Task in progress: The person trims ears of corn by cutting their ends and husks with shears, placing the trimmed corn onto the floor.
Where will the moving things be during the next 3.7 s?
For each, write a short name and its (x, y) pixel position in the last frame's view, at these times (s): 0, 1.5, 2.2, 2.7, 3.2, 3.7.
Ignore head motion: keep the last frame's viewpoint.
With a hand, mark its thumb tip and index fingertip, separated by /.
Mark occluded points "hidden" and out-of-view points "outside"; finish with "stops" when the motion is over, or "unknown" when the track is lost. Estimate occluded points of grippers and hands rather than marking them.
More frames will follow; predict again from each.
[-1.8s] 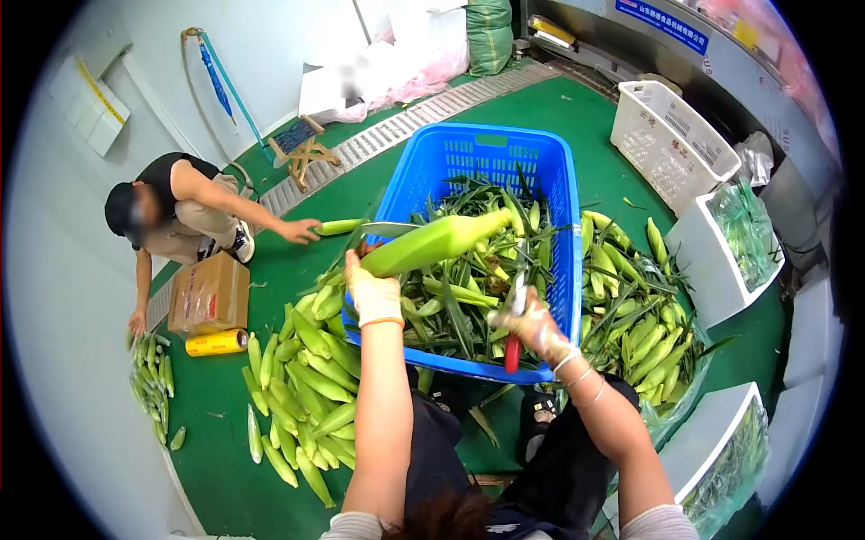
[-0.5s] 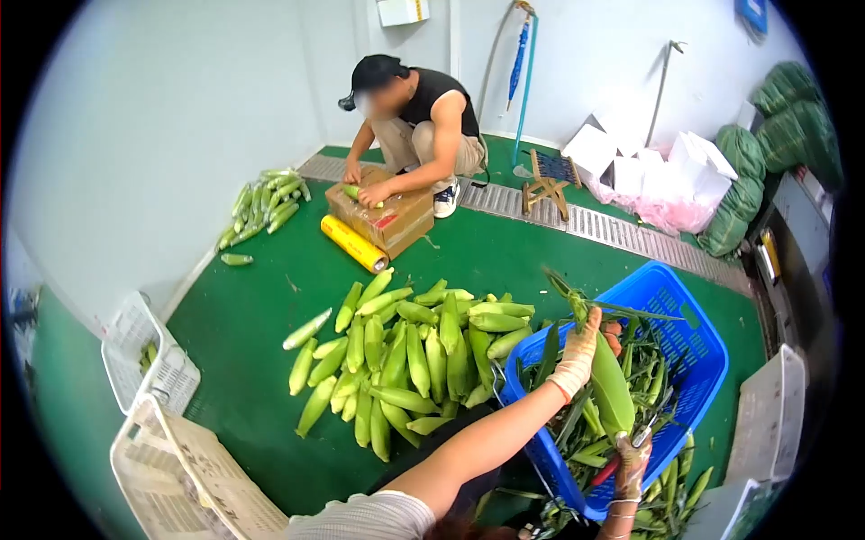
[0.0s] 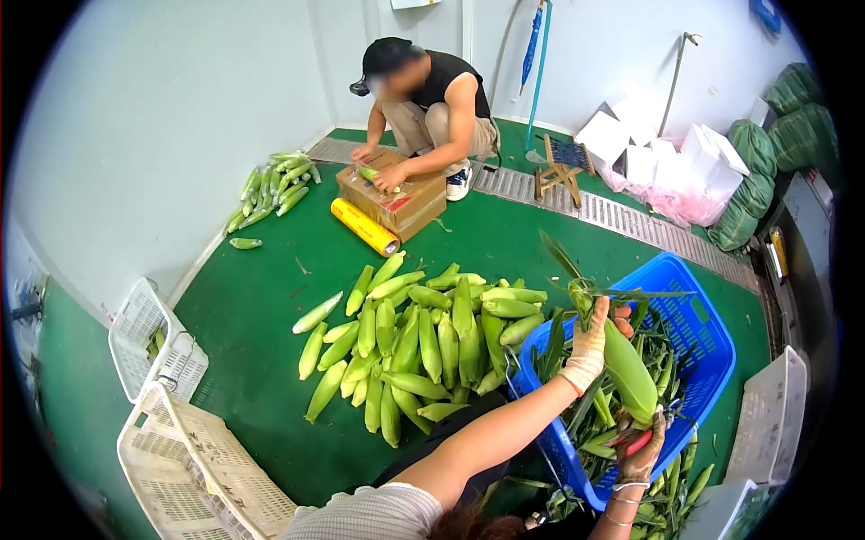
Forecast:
red-handled shears: (646, 433) (619, 441) (658, 444) outside hidden hidden
green ear of corn: (626, 366) (646, 389) (603, 380) hidden hidden hidden
left hand: (604, 294)/(621, 311) (647, 413)/(650, 393) (604, 401)/(610, 372) (539, 377)/(544, 370) unknown
right hand: (664, 414)/(652, 402) (607, 429)/(621, 417) (644, 443)/(639, 454) (665, 531)/(650, 535) unknown

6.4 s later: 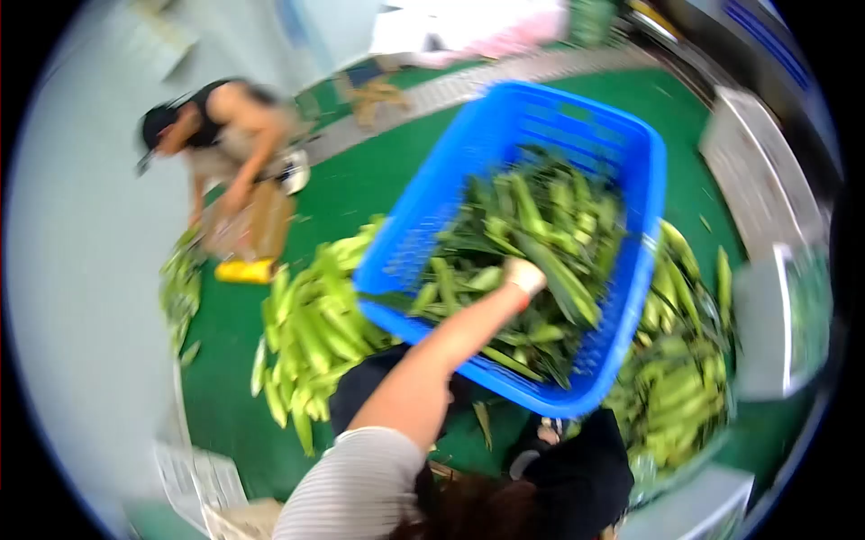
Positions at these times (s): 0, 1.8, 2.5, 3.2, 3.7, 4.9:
red-handled shears: hidden hidden (526, 340) (499, 329) (566, 342) (522, 355)
green ear of corn: hidden hidden (451, 202) (457, 236) (433, 247) (492, 284)
left hand: (542, 258)/(549, 256) (592, 374)/(593, 358) (353, 189)/(360, 192) (372, 225)/(376, 224) (354, 203)/(368, 211) (478, 232)/(500, 233)
right hand: (600, 528)/(587, 529) (741, 408)/(750, 410) (488, 350)/(535, 318) (466, 342)/(507, 315) (536, 352)/(571, 337) (485, 357)/(522, 323)

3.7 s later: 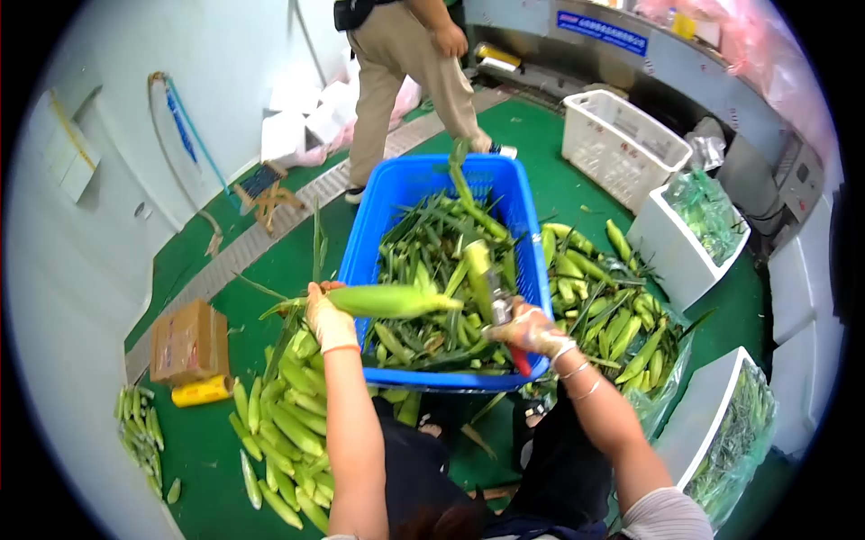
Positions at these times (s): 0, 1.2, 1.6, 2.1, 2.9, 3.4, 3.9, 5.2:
red-handled shears: (504, 319) (478, 337) (503, 325) (504, 321) (541, 293) (551, 331) (453, 342) (639, 377)
green ear of corn: (378, 301) (437, 294) (441, 279) (418, 314) (313, 351) (350, 335) (372, 355) hidden
left hand: (306, 285)/(320, 288) (418, 260)/(429, 261) (448, 319)/(427, 285) (412, 339)/(406, 305) (313, 358)/(317, 348) (340, 358)/(374, 335) (353, 368)/(397, 355) (267, 337)/(268, 337)
right hand: (487, 333)/(506, 316) (454, 345)/(468, 319) (486, 349)/(500, 311) (491, 346)/(503, 341) (524, 304)/(528, 309) (540, 363)/(535, 345) (441, 373)/(443, 352) (638, 370)/(641, 373)

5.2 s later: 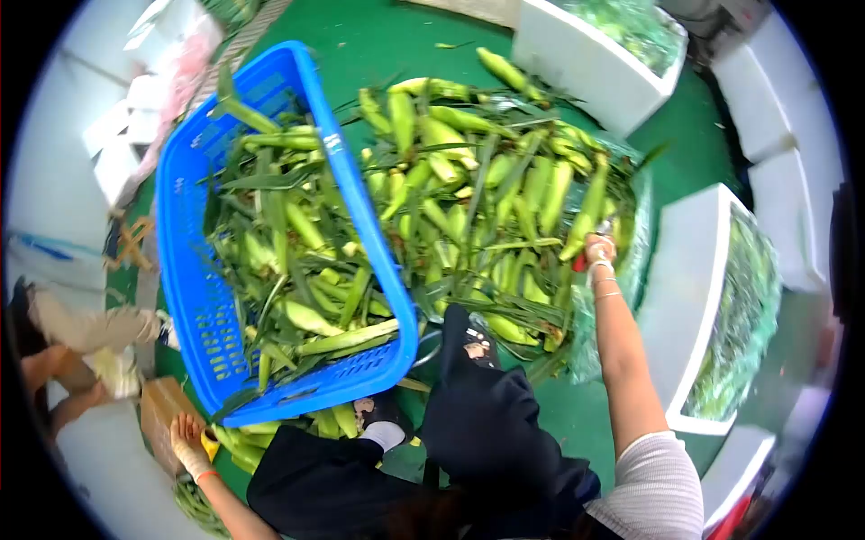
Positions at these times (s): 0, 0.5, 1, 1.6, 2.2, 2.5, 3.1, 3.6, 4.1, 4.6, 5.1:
red-handled shears: (592, 243) (581, 226) (246, 361) (230, 411) (251, 372) (265, 346) (234, 373) (269, 409) (238, 387) (604, 219) (558, 219)
green ear of corn: (587, 216) (587, 185) (195, 369) (163, 372) (181, 351) (178, 373) (188, 389) (203, 410) (225, 441) hidden hidden
green ear of corn: hidden hidden hidden hidden hidden hidden hidden hidden hidden (558, 225) (556, 187)
left hand: (173, 421)/(178, 413) (183, 433)/(185, 420) (164, 361)/(177, 334) (137, 399)/(144, 387) (144, 385)/(152, 372) (123, 390)/(137, 372) (135, 367)/(150, 352) (204, 403)/(194, 377) (230, 442)/(236, 418) (188, 410)/(186, 400) (241, 324)/(227, 298)
right hand: (588, 234)/(593, 236) (574, 214)/(577, 214) (279, 393)/(239, 335) (219, 435)/(232, 395) (248, 403)/(257, 367) (245, 376)/(257, 333) (226, 401)/(229, 345) (263, 447)/(266, 389) (246, 422)/(269, 411) (575, 230)/(585, 238) (550, 213)/(565, 218)

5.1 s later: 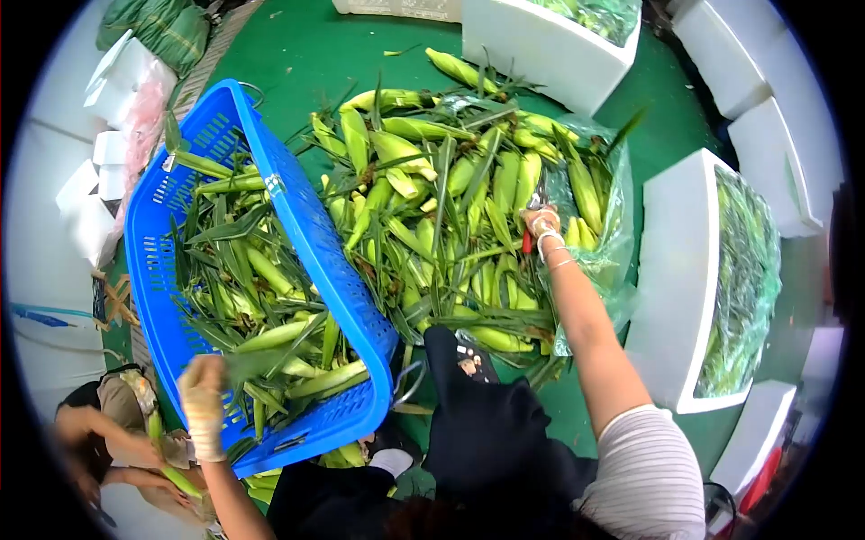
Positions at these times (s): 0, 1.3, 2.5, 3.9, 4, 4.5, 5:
red-handled shears: (534, 216) (260, 477) (193, 348) (238, 437) (263, 459) (358, 196) (506, 202)
green ear of corn: (527, 182) (167, 404) (178, 420) (223, 479) (224, 472) hidden hidden
left hand: (219, 382)/(203, 356) (127, 422)/(138, 403) (135, 432)/(143, 416) (221, 472)/(229, 470) (224, 466)/(231, 465) (189, 460)/(185, 454) (161, 434)/(146, 428)
right hand: (524, 210)/(541, 213) (269, 511)/(267, 454) (191, 375)/(196, 362) (249, 466)/(249, 436) (277, 487)/(263, 440) (315, 245)/(348, 240) (493, 210)/(520, 202)

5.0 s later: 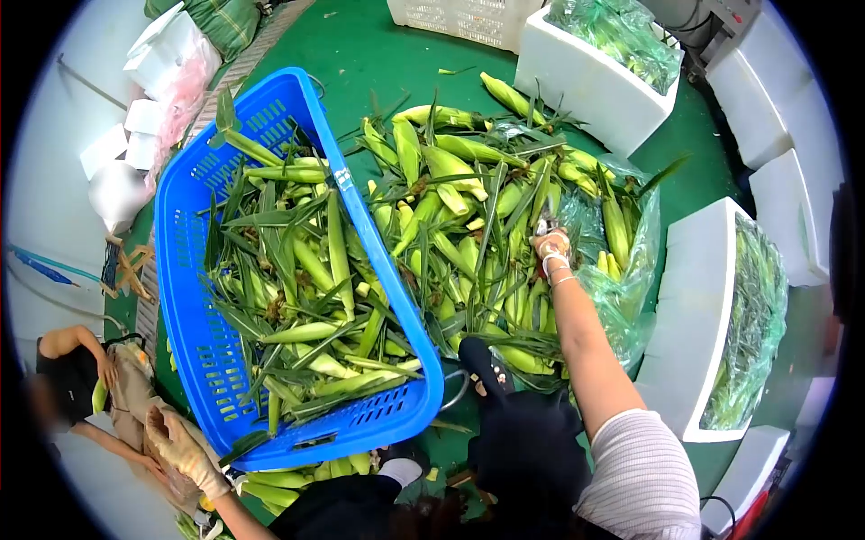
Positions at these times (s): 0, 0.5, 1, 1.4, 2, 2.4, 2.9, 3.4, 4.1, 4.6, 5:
red-handled shears: (545, 231) (555, 268) (223, 388) (242, 417) (273, 448) (264, 404) (279, 451) (280, 423) (263, 433) (231, 425) (242, 455)
green ear of corn: (542, 197) (478, 184) (163, 369) (191, 403) (212, 424) (221, 438) (203, 417) (223, 431) (210, 458) (204, 479) (229, 472)
left hand: (167, 415)/(151, 406) (269, 401)/(267, 380) (203, 417)/(166, 391) (217, 445)/(180, 409) (232, 461)/(203, 425) (204, 440)/(184, 417) (219, 422)/(190, 396) (241, 448)/(210, 414) (235, 480)/(206, 435) (215, 498)/(215, 448) (210, 473)/(219, 430)
right hand: (532, 237)/(557, 232) (505, 304)/(527, 272) (237, 432)/(218, 353) (264, 455)/(228, 387) (299, 471)/(268, 428) (260, 447)/(268, 401) (288, 491)/(277, 427) (294, 462)/(299, 431) (267, 469)/(289, 448) (238, 476)/(255, 456) (243, 487)/(250, 464)

